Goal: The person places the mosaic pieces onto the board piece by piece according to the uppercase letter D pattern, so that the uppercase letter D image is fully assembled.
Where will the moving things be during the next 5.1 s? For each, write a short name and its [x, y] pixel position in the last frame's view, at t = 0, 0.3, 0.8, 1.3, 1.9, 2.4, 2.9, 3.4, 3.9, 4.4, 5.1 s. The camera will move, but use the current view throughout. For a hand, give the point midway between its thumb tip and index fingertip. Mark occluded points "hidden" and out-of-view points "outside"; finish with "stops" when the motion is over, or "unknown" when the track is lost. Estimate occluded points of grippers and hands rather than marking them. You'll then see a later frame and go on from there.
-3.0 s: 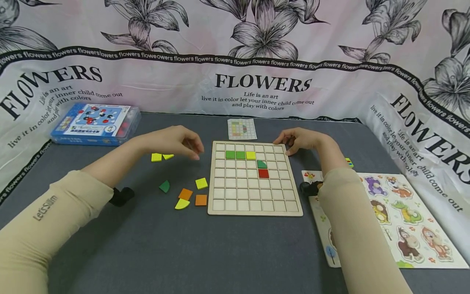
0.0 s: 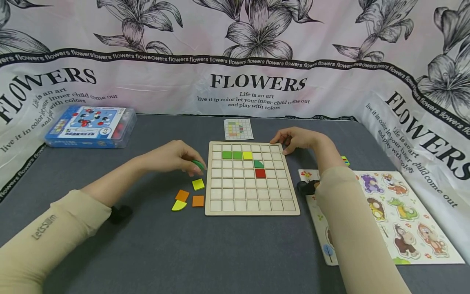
green quarter-circle tile: [198, 165] [215, 166] [238, 167] [257, 174] [262, 182] stops
left hand: [207, 171] [220, 167] [242, 166] [264, 172] [268, 179] [266, 182] [263, 183] [261, 176] [222, 150] [192, 156] [185, 204]

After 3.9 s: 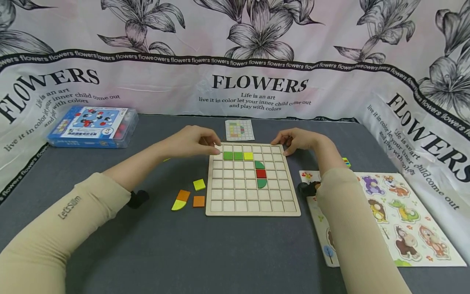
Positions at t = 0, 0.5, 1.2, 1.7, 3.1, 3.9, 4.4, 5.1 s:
yellow quarter-circle tile: [179, 205] [179, 205] [179, 205] [179, 206] [208, 178] [244, 182] [254, 184] [253, 192]
left hand: [224, 150] [193, 156] [186, 204] [187, 204] [213, 178] [252, 179] [259, 181] [258, 189]

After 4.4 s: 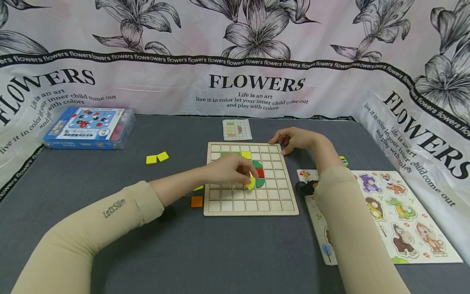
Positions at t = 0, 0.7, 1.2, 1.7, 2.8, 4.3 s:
yellow quarter-circle tile: [251, 184] [251, 192] stops
left hand: [257, 180] [256, 189] [253, 191] [251, 191] [188, 186] [182, 194]

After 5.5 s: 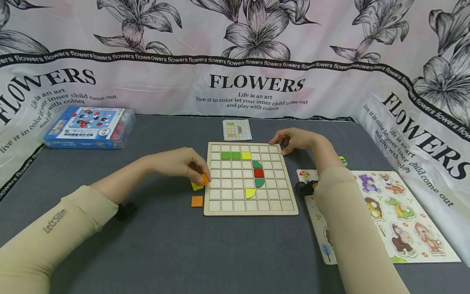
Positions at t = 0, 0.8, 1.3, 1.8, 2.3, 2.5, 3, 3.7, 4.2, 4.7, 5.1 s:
orange square tile: [204, 179] [236, 186] [238, 192] stops
left hand: [211, 182] [240, 184] [244, 190] [242, 192] [236, 191] [226, 191] [200, 192] [202, 200] [201, 203] [201, 201] [205, 195]

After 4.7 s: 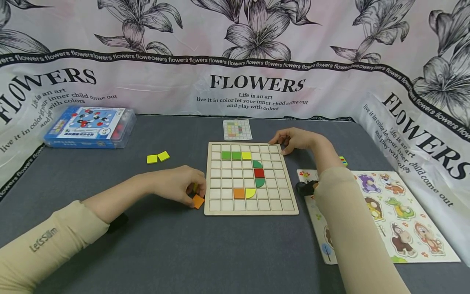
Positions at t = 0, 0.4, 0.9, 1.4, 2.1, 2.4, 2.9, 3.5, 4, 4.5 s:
orange square tile: [198, 202] [200, 198] [223, 184] [228, 192] stops
left hand: [203, 202] [206, 196] [230, 181] [234, 189] [233, 192] [233, 190] [213, 182] [201, 183] stops

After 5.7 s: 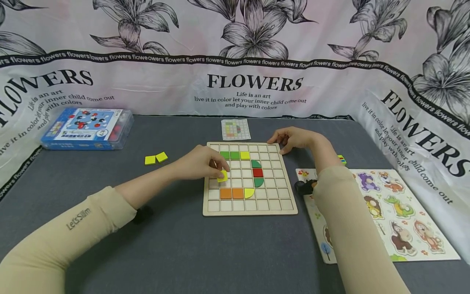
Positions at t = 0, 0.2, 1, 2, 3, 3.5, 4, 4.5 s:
left hand: [230, 175] [233, 178] [231, 181] [209, 152] [171, 157] [170, 158] [172, 159] [176, 157]

